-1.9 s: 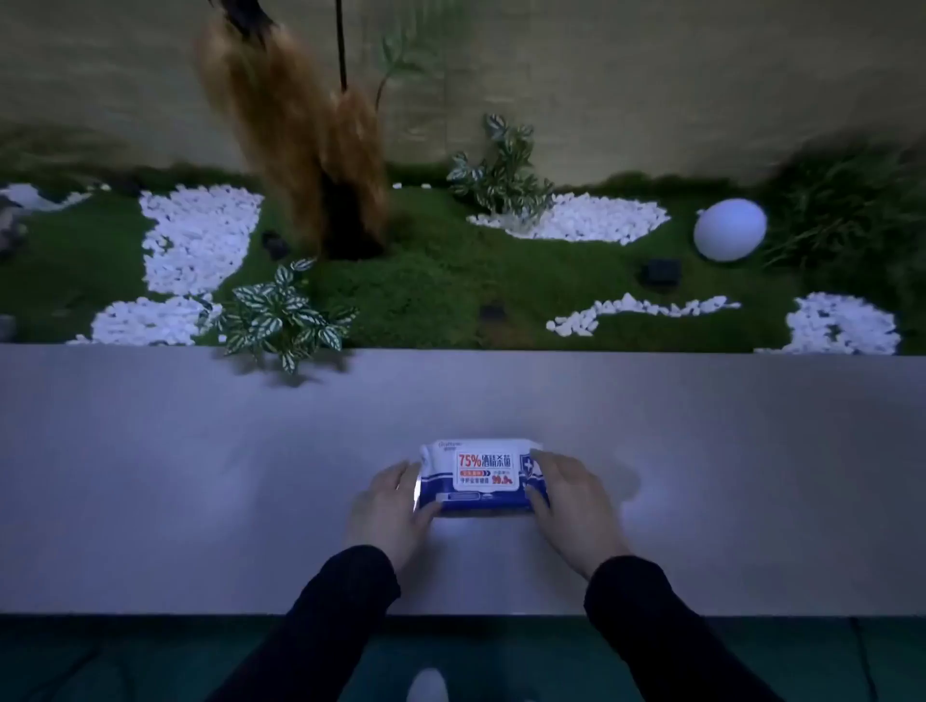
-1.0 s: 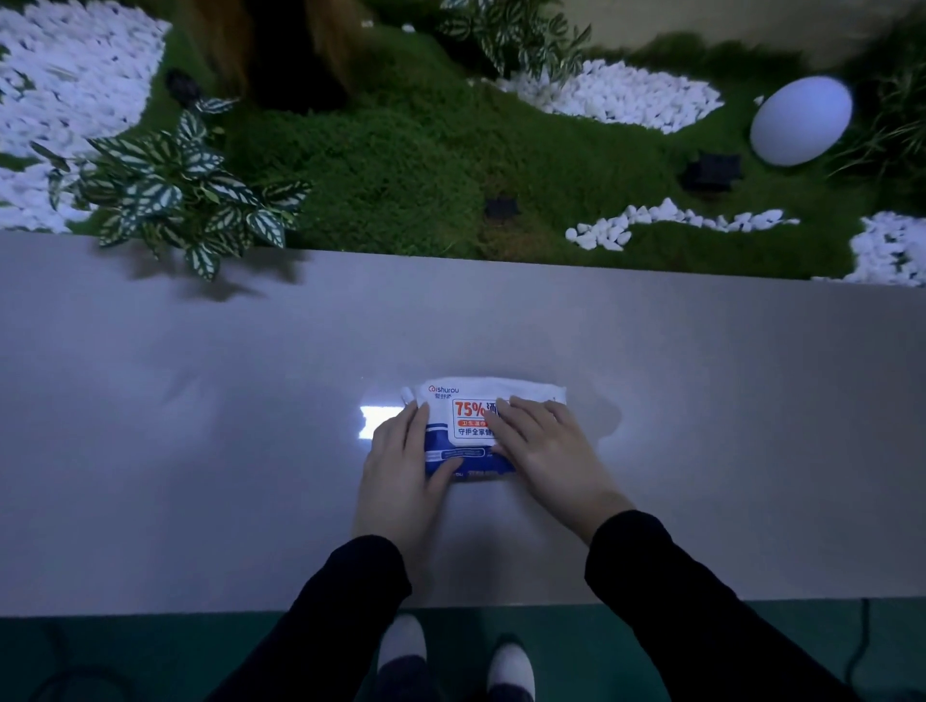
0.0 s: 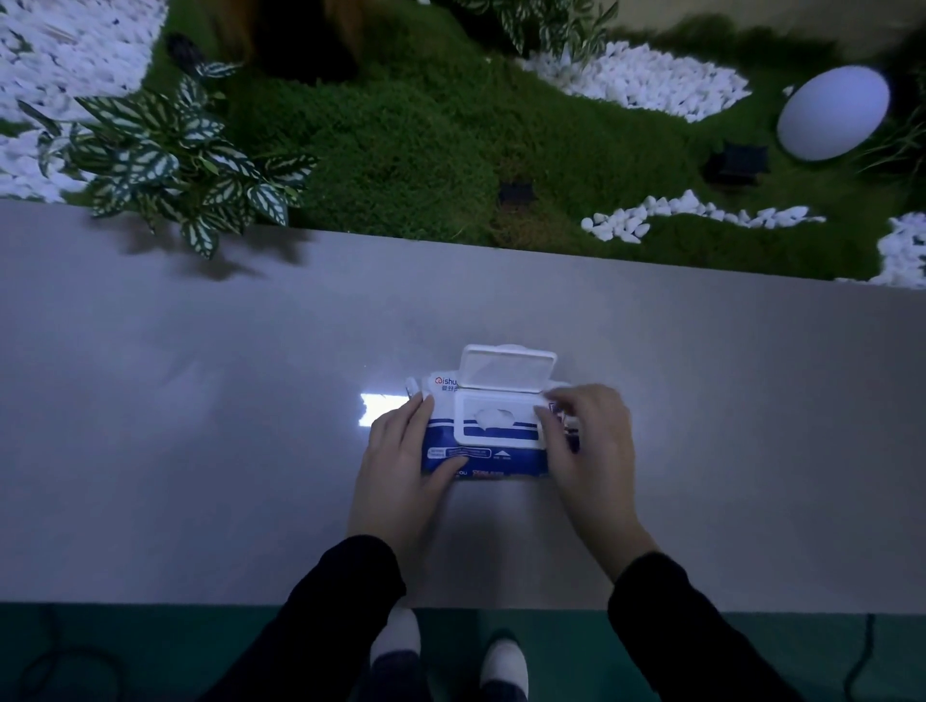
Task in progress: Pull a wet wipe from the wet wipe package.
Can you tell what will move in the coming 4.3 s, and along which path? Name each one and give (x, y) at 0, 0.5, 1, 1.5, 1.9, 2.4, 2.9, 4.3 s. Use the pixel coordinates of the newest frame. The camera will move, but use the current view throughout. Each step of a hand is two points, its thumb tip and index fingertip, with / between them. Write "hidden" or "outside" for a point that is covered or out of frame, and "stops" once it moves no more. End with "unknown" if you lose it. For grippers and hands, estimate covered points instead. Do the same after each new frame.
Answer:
white wet wipe: hidden (486, 418) (498, 411) (561, 413) (620, 421) (580, 434) (578, 444) hidden
left hand: (460, 449)/(426, 392) (461, 451)/(427, 397) (460, 450)/(427, 394) (467, 446)/(429, 392) (505, 419)/(490, 358) (493, 503)/(480, 438) (477, 432)/(484, 398) unknown
right hand: (546, 408)/(547, 399) (490, 411)/(498, 409) (518, 397)/(518, 404) (602, 368)/(610, 373) (651, 368)/(664, 371) (602, 380)/(612, 385) (600, 387)/(611, 393) unknown

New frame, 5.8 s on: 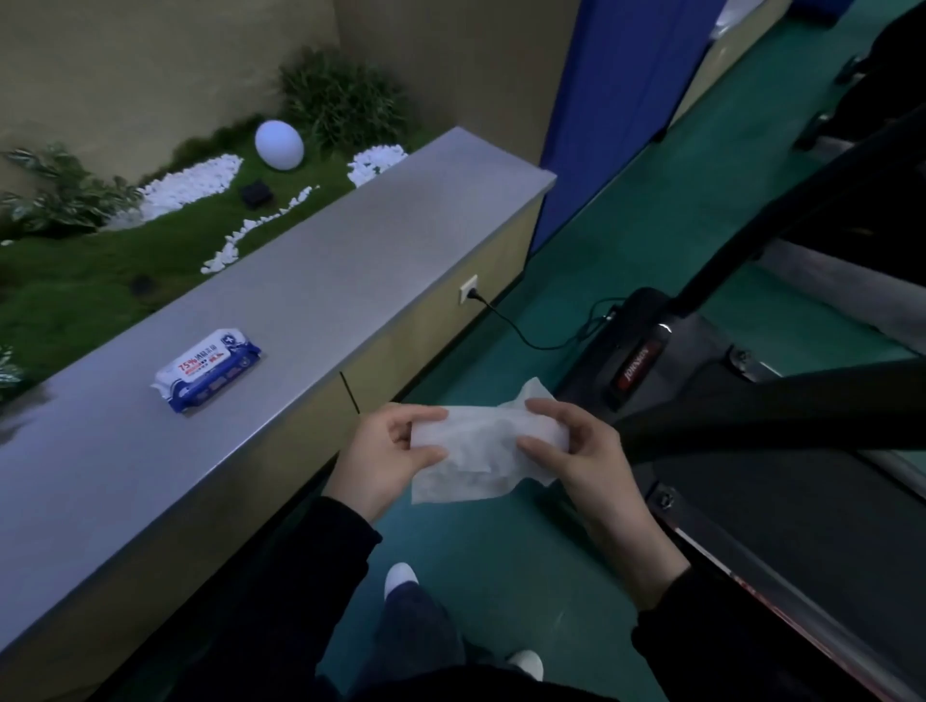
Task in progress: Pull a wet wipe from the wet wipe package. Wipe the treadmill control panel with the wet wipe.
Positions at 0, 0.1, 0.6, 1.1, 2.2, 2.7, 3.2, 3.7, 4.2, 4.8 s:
white wet wipe: (485, 449) (505, 472) (721, 580) outside outside outside outside outside outside outside
left hand: (445, 453)/(450, 415) (463, 468)/(476, 447) (670, 526)/(671, 543) outside outside outside outside outside outside outside
right hand: (516, 442)/(522, 409) (543, 477)/(548, 438) (800, 578)/(777, 585) outside outside outside outside outside outside outside

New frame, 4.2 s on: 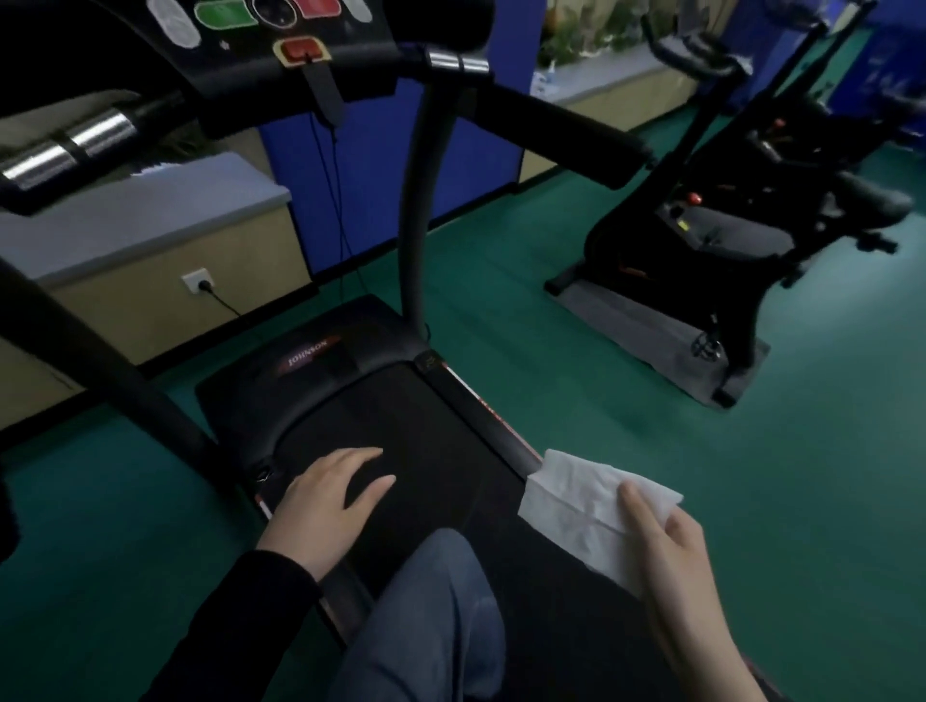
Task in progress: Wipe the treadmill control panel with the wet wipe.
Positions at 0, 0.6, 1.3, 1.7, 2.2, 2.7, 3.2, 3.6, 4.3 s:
white wet wipe: (593, 515) (512, 110) outside outside outside outside outside outside outside
left hand: (390, 476)/(383, 446) (333, 158)/(309, 160) outside outside outside outside outside outside outside
right hand: (620, 475)/(602, 508) (523, 85)/(496, 96) outside outside outside outside outside outside outside

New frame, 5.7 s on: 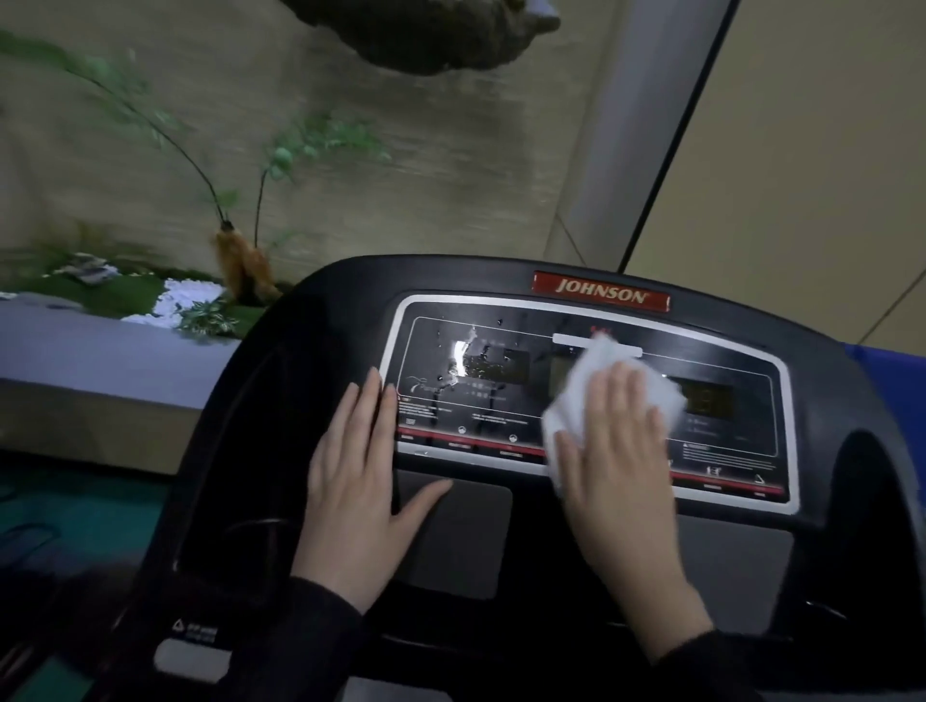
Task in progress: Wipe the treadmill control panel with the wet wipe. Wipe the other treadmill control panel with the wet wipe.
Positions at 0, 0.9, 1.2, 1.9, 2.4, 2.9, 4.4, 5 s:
white wet wipe: (611, 404) (517, 385) (464, 389) (418, 360) (617, 401) (489, 487) hidden hidden
left hand: (451, 477)/(388, 383) (412, 484)/(347, 375) (408, 487)/(346, 376) (396, 483)/(344, 374) (395, 493)/(340, 379) (373, 581)/(314, 473) unknown
right hand: (568, 431)/(605, 379) (468, 404)/(517, 360) (424, 424)/(458, 367) (386, 393)/(401, 336) (577, 421)/(608, 377) (498, 503)/(486, 504) unknown

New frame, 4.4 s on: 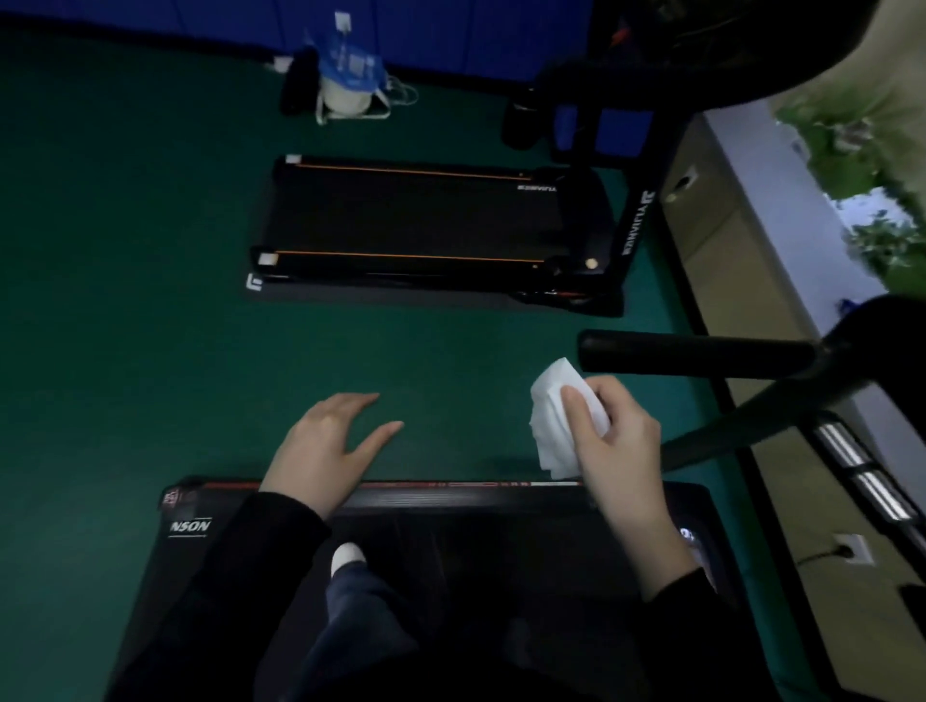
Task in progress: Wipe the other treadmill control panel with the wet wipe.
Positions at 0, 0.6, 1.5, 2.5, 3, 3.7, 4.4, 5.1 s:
white wet wipe: (564, 417) (397, 301) (404, 160) (406, 70) (452, 50) (501, 2) outside outside
left hand: (398, 426)/(378, 396) (212, 333)/(203, 326) (324, 163)/(311, 159) (333, 61)/(332, 52) (400, 19)/(400, 22) outside outside outside
right hand: (569, 391)/(567, 410) (400, 280)/(398, 296) (405, 151)/(405, 158) (412, 66)/(406, 67) (459, 44)/(454, 47) outside outside outside

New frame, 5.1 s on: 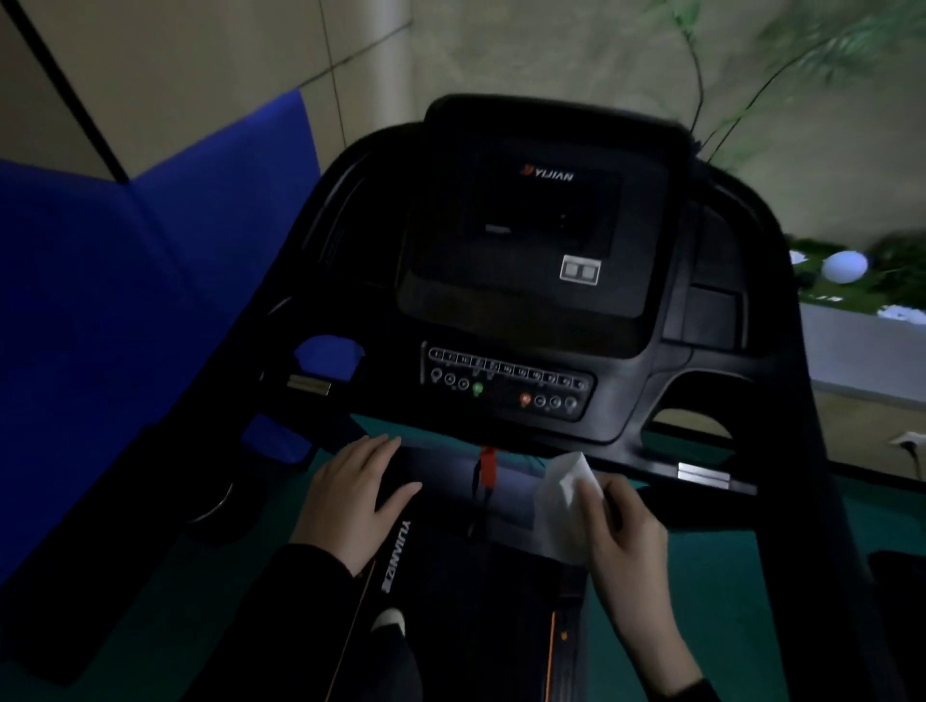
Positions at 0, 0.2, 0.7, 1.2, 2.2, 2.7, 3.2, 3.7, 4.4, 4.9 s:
white wet wipe: (566, 507) (554, 423) (524, 298) (600, 204) (583, 211) (591, 191) (573, 185) (549, 188) (530, 189) (585, 226)
left hand: (420, 482)/(400, 434) (425, 391)/(410, 357) (454, 259)/(448, 232) (488, 227)/(466, 182) (489, 234)/(466, 195) (492, 237)/(457, 193) (489, 237)/(453, 196) (485, 245)/(453, 194) stops
right hand: (581, 486)/(576, 507) (569, 409)/(572, 436) (541, 287)/(531, 301) (600, 205)/(598, 214) (557, 218)/(591, 201) (566, 197)/(598, 179) (549, 190)/(581, 172) (527, 199)/(551, 181) (506, 200)/(527, 183) (564, 238)/(586, 221)

